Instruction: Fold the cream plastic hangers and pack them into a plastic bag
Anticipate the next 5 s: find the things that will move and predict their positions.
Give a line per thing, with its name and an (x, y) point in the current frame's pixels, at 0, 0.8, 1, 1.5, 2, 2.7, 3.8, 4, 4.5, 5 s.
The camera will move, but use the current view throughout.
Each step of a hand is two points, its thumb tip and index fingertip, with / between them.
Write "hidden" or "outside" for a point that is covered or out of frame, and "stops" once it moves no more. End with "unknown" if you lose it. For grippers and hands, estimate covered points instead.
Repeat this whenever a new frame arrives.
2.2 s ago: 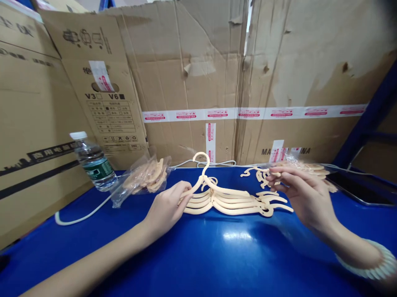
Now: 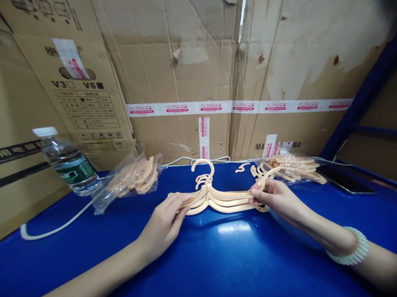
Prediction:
cream plastic folding hanger: (208, 189) (205, 199) (206, 211) (210, 210) (211, 208) (210, 210) (212, 209) (217, 202) (219, 192) (220, 194)
cream plastic folding hanger: (208, 203) (208, 203) (208, 203) (208, 203) (208, 203) (208, 203) (212, 201) (216, 195) (218, 187) (219, 189)
bunch of cream plastic hangers: (208, 196) (208, 196) (208, 196) (208, 196) (208, 196) (208, 196) (212, 195) (216, 191) (219, 183) (219, 185)
cream hanger end piece: (265, 177) (267, 195) (266, 206) (270, 211) (274, 217) (274, 217) (293, 217) (292, 208) (287, 197) (288, 199)
left hand: (187, 207)/(198, 199) (178, 206)/(180, 208) (182, 214)/(181, 218) (182, 215)/(185, 221) (192, 229)/(207, 212) (192, 229)/(209, 214) (195, 215)/(197, 193) (199, 208)/(200, 189) (202, 199)/(202, 183) (202, 199)/(202, 183)
right hand: (248, 189)/(253, 195) (270, 191)/(268, 191) (268, 204)/(269, 202) (272, 205)/(273, 204) (253, 195)/(238, 193) (264, 170)/(241, 168) (229, 216)/(226, 190) (230, 206)/(228, 184) (232, 197)/(229, 178) (234, 196)/(229, 181)

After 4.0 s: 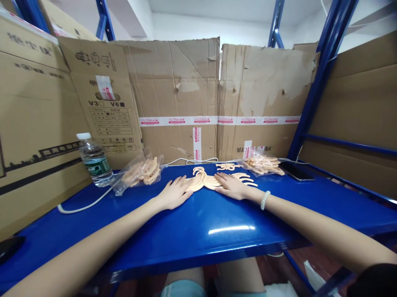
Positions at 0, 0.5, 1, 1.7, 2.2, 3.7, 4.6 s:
cream hanger end piece: (251, 184) (250, 179) (250, 180) (246, 182) stops
cream hanger end piece: hidden hidden hidden hidden hidden (227, 165) (189, 182)
left hand: (192, 191)/(193, 179) (194, 185)/(195, 176) (194, 185)/(195, 176) (192, 186)/(192, 180) (191, 186)/(192, 181) (185, 187)/(194, 181) (199, 184)/(195, 191)
right hand: (214, 189)/(214, 176) (216, 184)/(215, 172) (218, 183)/(215, 174) (224, 178)/(222, 179) (230, 169)/(231, 173) (222, 164)/(226, 164) (196, 189)/(200, 193)

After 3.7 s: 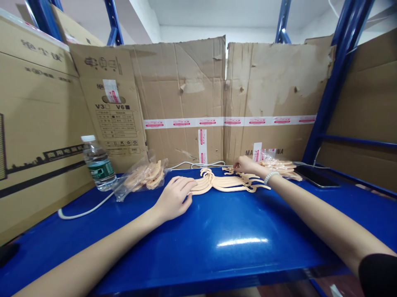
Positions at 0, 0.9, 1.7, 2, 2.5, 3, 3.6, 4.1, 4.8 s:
cream plastic folding hanger: (212, 185) (212, 185) (212, 185) (215, 180) (222, 174) (224, 176) (221, 178) (217, 182) (218, 180)
cream hanger end piece: (257, 187) (257, 187) (263, 186) (273, 193) (269, 186) (268, 185) (266, 185) (267, 189) (268, 191)
cream hanger end piece: (236, 168) (194, 187) (179, 178) (176, 174) (175, 177) (176, 177) (177, 181) (172, 182) (173, 182)
left hand: (190, 193)/(200, 186) (205, 189)/(201, 198) (183, 174)/(178, 188) (188, 177)/(180, 184) (187, 179)/(182, 185) (185, 182)/(183, 184) (186, 189)/(184, 188) (186, 191)/(180, 191) (185, 190)/(180, 190)
right hand: (230, 167)/(234, 168) (202, 195)/(207, 200) (231, 191)/(231, 191) (233, 190)/(233, 191) (236, 181)/(234, 182) (236, 181)/(235, 181) (236, 183)/(235, 183) (233, 187)/(233, 188) (234, 187)/(233, 187)

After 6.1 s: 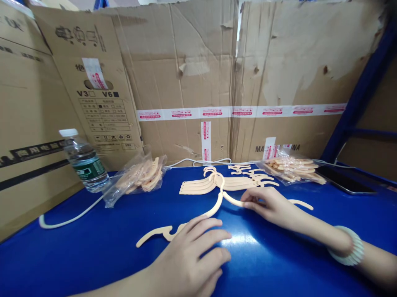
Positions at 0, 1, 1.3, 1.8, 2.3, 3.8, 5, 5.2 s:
cream plastic folding hanger: (221, 193) (224, 205) (221, 205) (221, 204) (221, 205) (222, 204) (226, 204) (226, 203)
cream hanger end piece: (299, 203) (294, 201) (292, 201) (289, 198) (288, 198) hidden (285, 204) (284, 203)
cream hanger end piece: (158, 233) (155, 229) (154, 228) (153, 228) (155, 228) (165, 203) (172, 206) (173, 207)
left hand: (217, 265)/(232, 262) (212, 257)/(223, 238) (211, 258)/(223, 238) (211, 258)/(225, 242) (210, 256)/(225, 243) (212, 256)/(220, 233) unknown
right hand: (244, 202)/(244, 207) (249, 213)/(251, 216) (247, 209)/(249, 213) (245, 209)/(246, 213) (245, 210)/(247, 214) (248, 202)/(241, 196) (287, 202)/(289, 201) (287, 202)/(288, 200)

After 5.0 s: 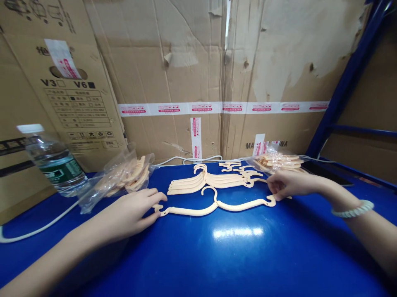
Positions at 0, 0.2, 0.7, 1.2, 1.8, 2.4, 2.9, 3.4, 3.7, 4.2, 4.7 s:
cream plastic folding hanger: (206, 183) (206, 183) (206, 183) (206, 183) (206, 183) (206, 183) (206, 183) (205, 181) (213, 160) (220, 173) (219, 177)
cream hanger end piece: (156, 210) (157, 210) (152, 209) (145, 207) stops
cream hanger end piece: hidden hidden hidden hidden (232, 166) (233, 181) (175, 204) (155, 186) (146, 178) (146, 183) (150, 185)
right hand: (275, 198)/(276, 197) (275, 197)/(276, 196) (269, 194)/(270, 190) (250, 169)/(247, 171) (234, 167)/(237, 168) (229, 182)/(238, 184) (226, 192)/(226, 192) (234, 183)/(236, 186) (238, 176)/(243, 175) (239, 182)/(244, 183) (238, 183)/(242, 185)

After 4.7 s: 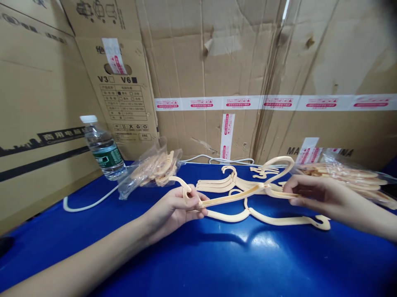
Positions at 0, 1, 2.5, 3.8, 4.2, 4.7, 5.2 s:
cream plastic folding hanger: (262, 188) (251, 179) (250, 210) (246, 209) stops
cream hanger end piece: (184, 186) (174, 192) (180, 199) (186, 196) (189, 200) stops
left hand: (205, 202)/(195, 205) (202, 199)/(191, 199) (209, 224)/(218, 213) (208, 220)/(219, 218) (222, 252)/(244, 266) (227, 273)/(247, 285) (236, 277)/(247, 287)
right hand: (286, 199)/(290, 201) (287, 207)/(287, 210) (307, 229)/(297, 222) (338, 232)/(314, 218) (332, 231)/(322, 222) (327, 228)/(320, 221) (328, 229)/(322, 222)

